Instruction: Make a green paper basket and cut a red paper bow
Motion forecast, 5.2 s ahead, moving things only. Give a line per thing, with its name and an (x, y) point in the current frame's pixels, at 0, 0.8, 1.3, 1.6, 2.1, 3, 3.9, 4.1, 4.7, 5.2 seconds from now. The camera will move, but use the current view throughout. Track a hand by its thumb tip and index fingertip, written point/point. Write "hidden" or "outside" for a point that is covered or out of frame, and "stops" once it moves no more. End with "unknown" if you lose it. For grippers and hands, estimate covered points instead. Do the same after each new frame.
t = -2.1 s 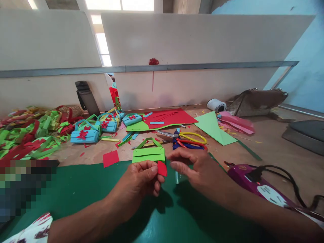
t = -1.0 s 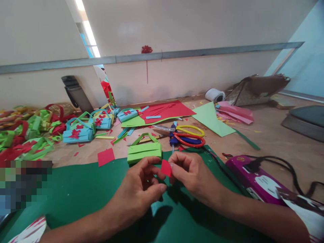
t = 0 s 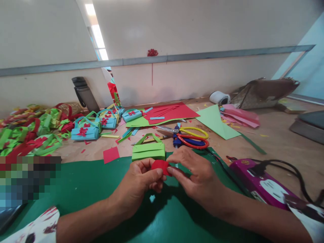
left hand: (165, 170)/(164, 174) (168, 170)/(162, 173) (167, 170)/(162, 172) (171, 179)/(162, 174) (173, 185)/(161, 178) (169, 180)/(158, 177) (164, 178)/(158, 180) (164, 178)/(158, 180) (166, 180)/(160, 180) (163, 170)/(159, 175)
right hand: (171, 166)/(167, 166) (165, 176)/(164, 182) (163, 174)/(163, 182) (164, 173)/(165, 183) (164, 178)/(169, 184) (166, 172)/(168, 187) (165, 172)/(167, 187) (165, 172)/(167, 186) (166, 174)/(169, 186) (173, 163)/(175, 176)

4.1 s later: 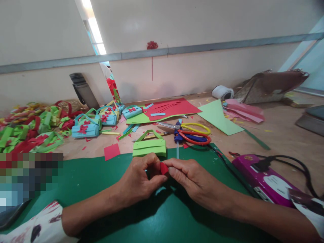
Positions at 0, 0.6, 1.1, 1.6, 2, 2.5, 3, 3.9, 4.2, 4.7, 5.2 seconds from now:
small red paper bow cutout: (164, 168) (163, 169) (165, 162) (167, 171) (165, 167) (166, 167) (165, 169) (166, 166) (166, 167) (162, 158) (153, 147)
left hand: (165, 175)/(159, 177) (167, 176)/(161, 176) (164, 166)/(160, 172) (175, 177)/(171, 169) (166, 162)/(163, 167) (172, 178)/(170, 173) (169, 170)/(169, 171) (162, 156)/(164, 167) (167, 167)/(165, 174) (162, 155)/(160, 163) (154, 147)/(146, 151)
right hand: (166, 169)/(168, 182) (167, 171)/(170, 182) (174, 160)/(176, 172) (176, 166)/(171, 172) (168, 164)/(168, 163) (169, 159)/(172, 171) (163, 166)/(166, 173) (168, 167)/(168, 172) (168, 167)/(166, 175) (177, 144)/(178, 155) (182, 133)/(183, 126)

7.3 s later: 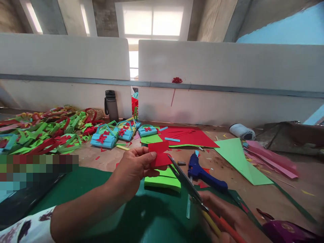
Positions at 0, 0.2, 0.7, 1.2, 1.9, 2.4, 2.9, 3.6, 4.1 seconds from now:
scissors with yellow and orange handles: (204, 206) (205, 207) (206, 211) (207, 212) (206, 211) (206, 211) (207, 211) (206, 209) (206, 208)
left hand: (158, 153)/(156, 152) (158, 153)/(155, 152) (161, 155)/(157, 154) (160, 156)/(155, 154) (161, 156)/(155, 155) (161, 155)/(155, 154) (162, 156)/(157, 157) (161, 157)/(157, 159) (157, 153)/(153, 152)
right hand: (199, 237)/(184, 202) (201, 229)/(186, 205) (200, 233)/(195, 217) (201, 236)/(187, 202) (201, 229)/(191, 211) (202, 235)/(187, 204) outside/(190, 216) (202, 227)/(188, 201) (209, 233)/(191, 203)

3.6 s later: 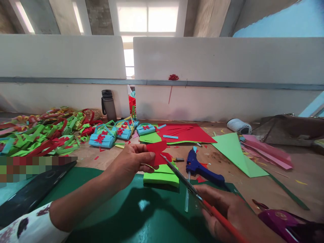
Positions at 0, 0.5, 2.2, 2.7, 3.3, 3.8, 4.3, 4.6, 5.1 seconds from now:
small red paper bow cutout: (158, 153) (155, 150) (158, 156) (157, 152) (152, 148) (156, 152) (158, 155) stops
scissors with yellow and orange handles: (202, 201) (202, 200) hidden (203, 201) (205, 201) (203, 206) (206, 207) stops
left hand: (158, 154)/(154, 156) (154, 150)/(150, 149) (161, 155)/(160, 160) (159, 154)/(154, 156) (154, 151)/(152, 150) (158, 155)/(156, 153) (160, 158)/(159, 156) stops
right hand: (199, 218)/(185, 195) (204, 224)/(188, 197) unknown

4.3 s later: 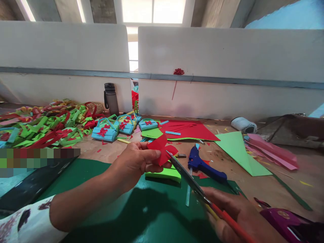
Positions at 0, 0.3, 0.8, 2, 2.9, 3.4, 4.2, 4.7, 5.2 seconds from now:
right hand: (199, 219)/(188, 196) (200, 220)/(188, 198) (200, 219)/(188, 196) (200, 217)/(190, 200) (201, 223)/(188, 198) (200, 220)/(187, 197) (199, 222)/(191, 198) (199, 219)/(188, 203) (204, 226)/(193, 212)

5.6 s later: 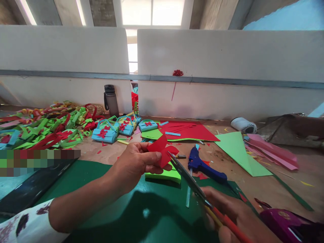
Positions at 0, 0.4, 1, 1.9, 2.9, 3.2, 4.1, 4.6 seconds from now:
small red paper bow cutout: (162, 151) (162, 150) (162, 152) (163, 152) (161, 150) (156, 144) (180, 182) (167, 161)
scissors with yellow and orange handles: (209, 206) (210, 206) (209, 206) (208, 206) (207, 208) (216, 198) (207, 182) (205, 183)
left hand: (166, 154)/(166, 153) (164, 152)/(162, 151) (166, 155)/(162, 152) (165, 155)/(161, 152) (165, 152)/(165, 150) (161, 147)/(155, 151) (185, 187)/(181, 190) (173, 167)/(167, 169)

